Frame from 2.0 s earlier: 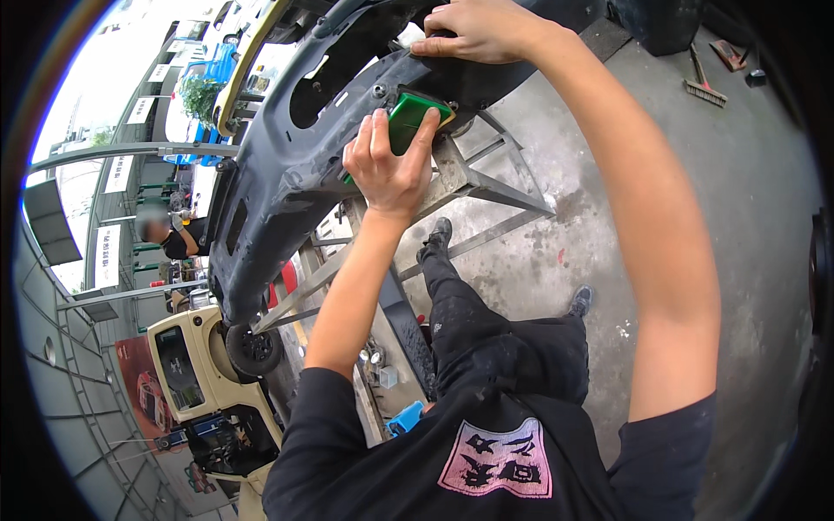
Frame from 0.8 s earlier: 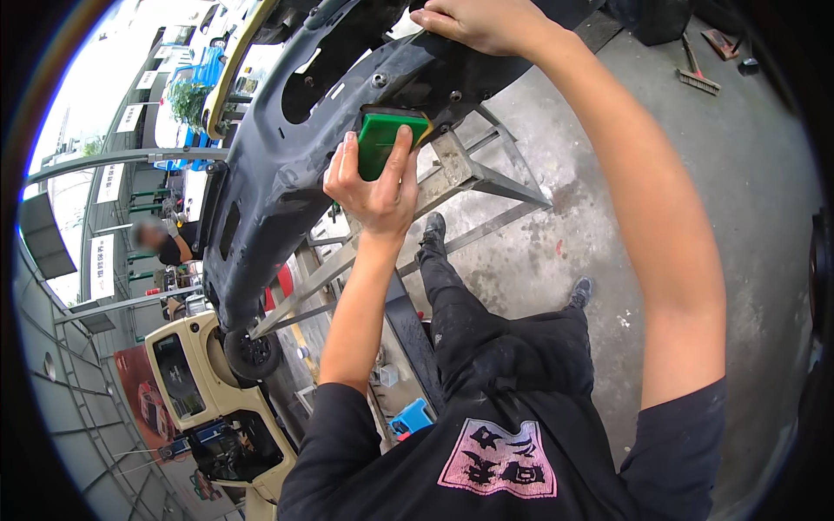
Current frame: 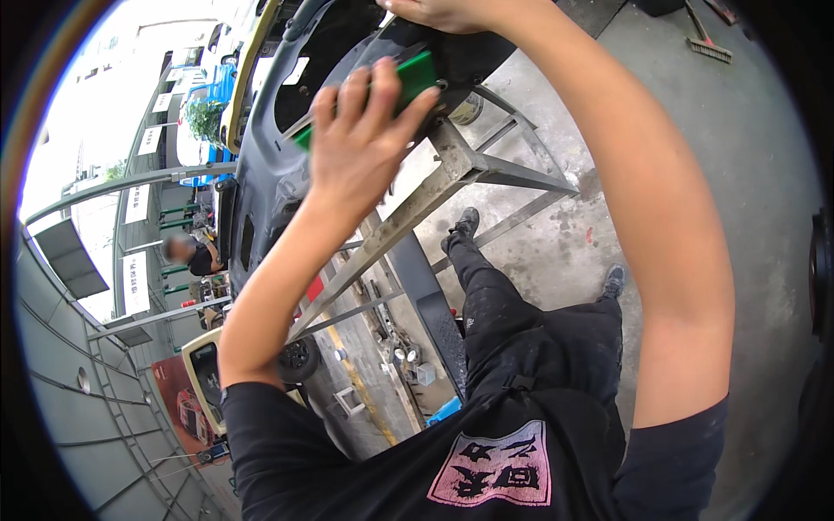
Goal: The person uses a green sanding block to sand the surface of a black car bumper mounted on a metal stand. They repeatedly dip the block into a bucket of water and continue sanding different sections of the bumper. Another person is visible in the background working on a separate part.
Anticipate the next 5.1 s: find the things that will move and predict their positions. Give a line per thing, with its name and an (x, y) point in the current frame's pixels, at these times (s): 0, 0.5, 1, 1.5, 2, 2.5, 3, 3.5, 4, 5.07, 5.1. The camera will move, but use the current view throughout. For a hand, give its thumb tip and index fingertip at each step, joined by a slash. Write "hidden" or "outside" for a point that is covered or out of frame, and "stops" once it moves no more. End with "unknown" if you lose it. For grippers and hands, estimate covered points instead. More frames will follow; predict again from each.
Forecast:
green sanding block: (369, 104) (369, 97) (371, 102) (323, 205) (399, 256) (450, 262) (438, 228) (469, 172) (474, 87) (442, 86) (429, 102)
left hand: (386, 125)/(421, 96) (384, 121)/(417, 93) (396, 123)/(424, 93) (362, 216)/(358, 177) (435, 265)/(411, 232) (481, 267)/(448, 240) (476, 237)/(438, 208) (511, 167)/(459, 147) (501, 60)/(445, 92) (459, 54)/(418, 100) (450, 63)/(412, 111)
right hand: (378, 6)/(413, 10) (373, 5)/(408, 10) (379, 8)/(408, 11) (416, 70)/(396, 5) (432, 93)/(398, 3) (433, 86)/(408, 2) (452, 86)/(416, 3) (438, 92)/(411, 22) (476, 36)/(428, 10) (484, 31)/(416, 15) (485, 33)/(415, 16)

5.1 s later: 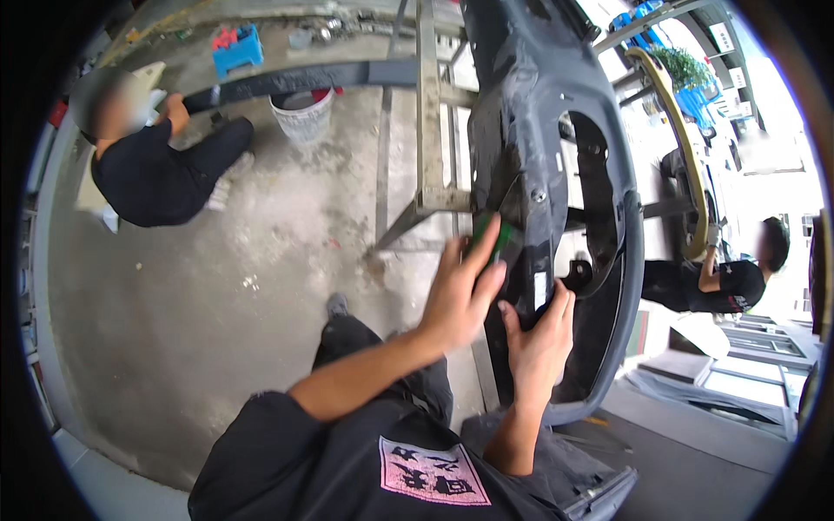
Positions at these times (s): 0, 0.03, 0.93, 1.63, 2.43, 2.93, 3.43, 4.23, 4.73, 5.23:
green sanding block: (490, 245) (489, 226) (474, 256) (455, 236) (461, 242) (461, 243) (464, 239) stops
left hand: (501, 275)/(495, 223) (501, 263)/(494, 211) (498, 282)/(510, 229) (485, 260)/(485, 220) (488, 262)/(488, 219) (492, 257)/(480, 209) (497, 252)/(482, 205) (500, 249)/(482, 203) (494, 248)/(483, 201) (492, 261)/(491, 213)
right hand: (506, 302)/(555, 279) (504, 301)/(555, 277) (511, 311)/(563, 284) (508, 315)/(562, 291) (510, 318)/(563, 289) (509, 316)/(563, 290) (510, 317)/(564, 290) (509, 315)/(564, 287) (510, 312)/(566, 284) (514, 316)/(570, 289)

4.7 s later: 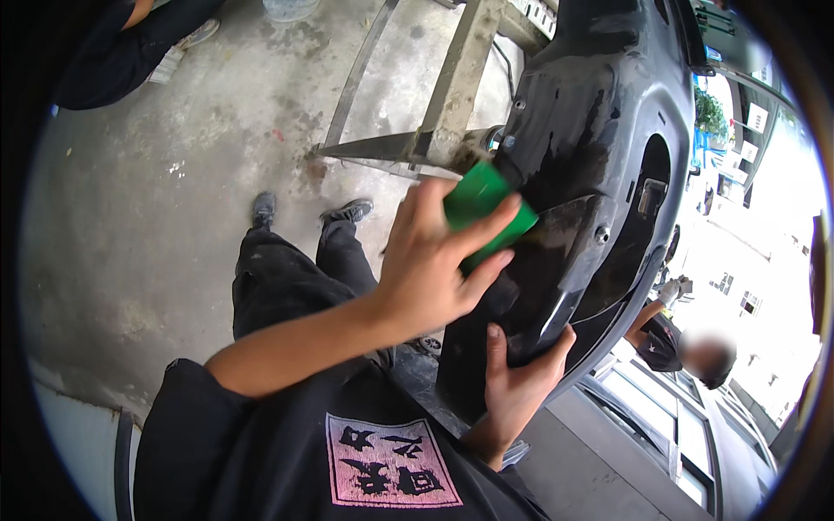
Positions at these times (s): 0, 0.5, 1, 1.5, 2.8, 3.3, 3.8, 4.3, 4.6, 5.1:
green sanding block: (477, 219) (474, 219) (474, 221) (472, 236) (480, 273) (498, 218) (462, 207) (467, 230) (466, 237) (309, 161)
left hand: (500, 249)/(518, 191) (491, 262)/(525, 215) (496, 264)/(533, 213) (495, 276)/(534, 226) (494, 318)/(542, 272) (504, 264)/(549, 204) (482, 254)/(515, 211) (489, 266)/(521, 218) (486, 269)/(514, 221) (326, 171)/(330, 127)
right hand: (488, 323)/(557, 312) (490, 329)/(557, 316) (490, 335)/(557, 321) (489, 337)/(553, 322) (486, 333)/(552, 317) (488, 334)/(559, 320) (481, 335)/(551, 321) (484, 334)/(552, 320) (487, 326)/(548, 316) (523, 242)/(600, 240)

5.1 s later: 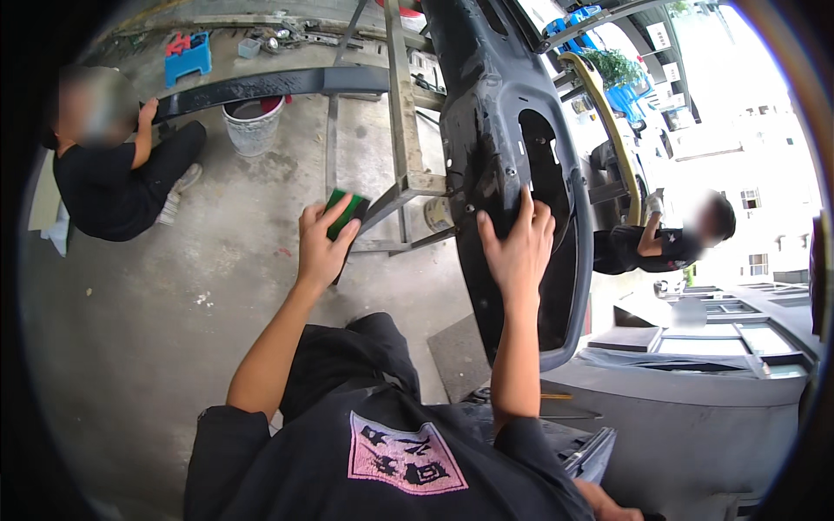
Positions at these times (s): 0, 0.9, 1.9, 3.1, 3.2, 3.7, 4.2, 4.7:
green sanding block: (341, 221) (243, 318) (278, 205) (425, 119) (430, 123) (437, 143) (446, 164) (456, 165)
left hand: (354, 224)/(348, 197) (253, 321)/(244, 296) (284, 216)/(300, 193) (402, 134)/(443, 126) (403, 137)/(443, 128) (422, 167)/(457, 152) (433, 183)/(463, 180) (453, 193)/(470, 207)
right hand: (485, 215)/(528, 188) (484, 180)/(505, 147) (474, 206)/(509, 160) (474, 226)/(525, 213) (473, 223)/(525, 212) (470, 204)/(521, 204) (480, 246)/(534, 241) (479, 243)/(524, 248)

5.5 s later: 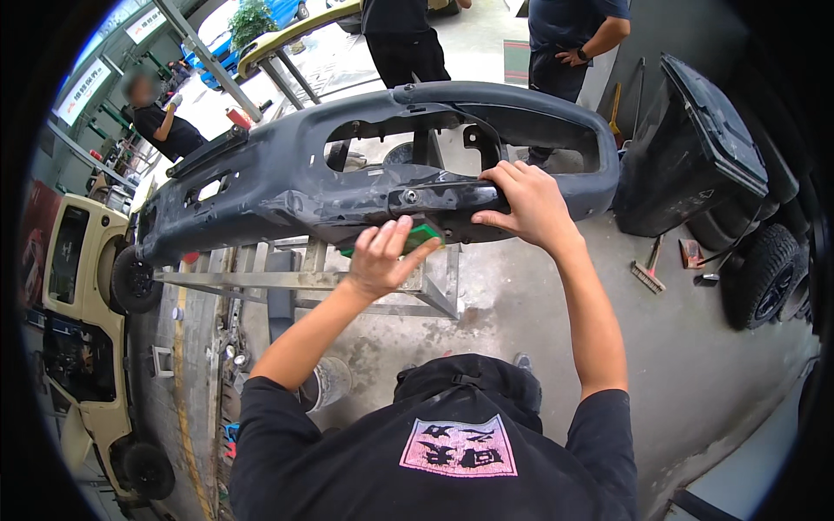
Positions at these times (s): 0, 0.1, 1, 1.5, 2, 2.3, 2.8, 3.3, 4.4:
green sanding block: (397, 238) (414, 233) (386, 241) (384, 232) (378, 237) (386, 241) (392, 250) (397, 244) (399, 246)
left hand: (426, 245)/(445, 235) (431, 243)/(450, 234) (414, 246)/(431, 235) (404, 236)/(428, 227) (396, 240)/(415, 229) (398, 239)/(419, 227) (401, 248)/(418, 234) stops

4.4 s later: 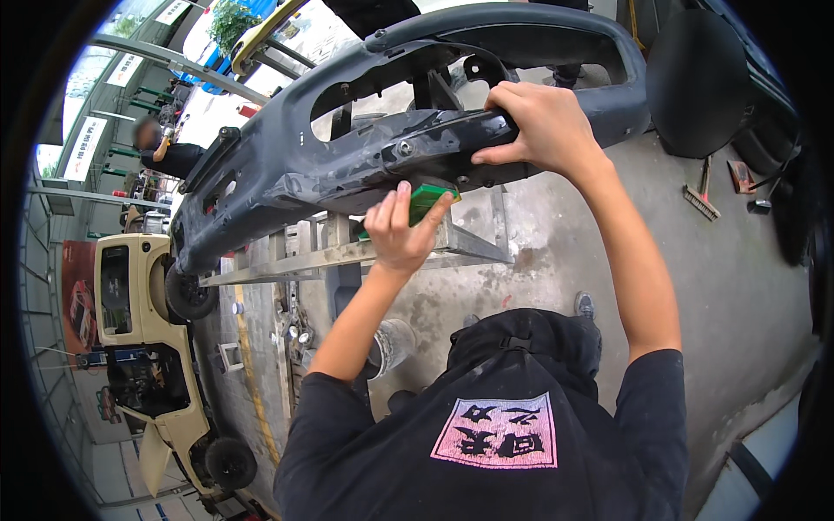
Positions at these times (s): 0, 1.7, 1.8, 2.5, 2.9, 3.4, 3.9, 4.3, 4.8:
green sanding block: (417, 206) (396, 196) (386, 204) (352, 338) (338, 374) (363, 348) (388, 345) hidden hidden
left hand: (421, 204)/(440, 189) (430, 208)/(453, 191) (418, 215)/(440, 195) (336, 338)/(328, 313) (331, 376)/(328, 362) (355, 355)/(360, 350) (479, 392)/(488, 386) (479, 374)/(488, 369) (475, 383)/(481, 377)
right hand: (479, 159)/(500, 110) (485, 149)/(501, 107) (487, 148)/(501, 107) (370, 366)/(341, 323) (358, 393)/(334, 372) (369, 351)/(372, 336) (392, 349)/(384, 341) (409, 325)/(409, 323) (409, 330)/(409, 325)

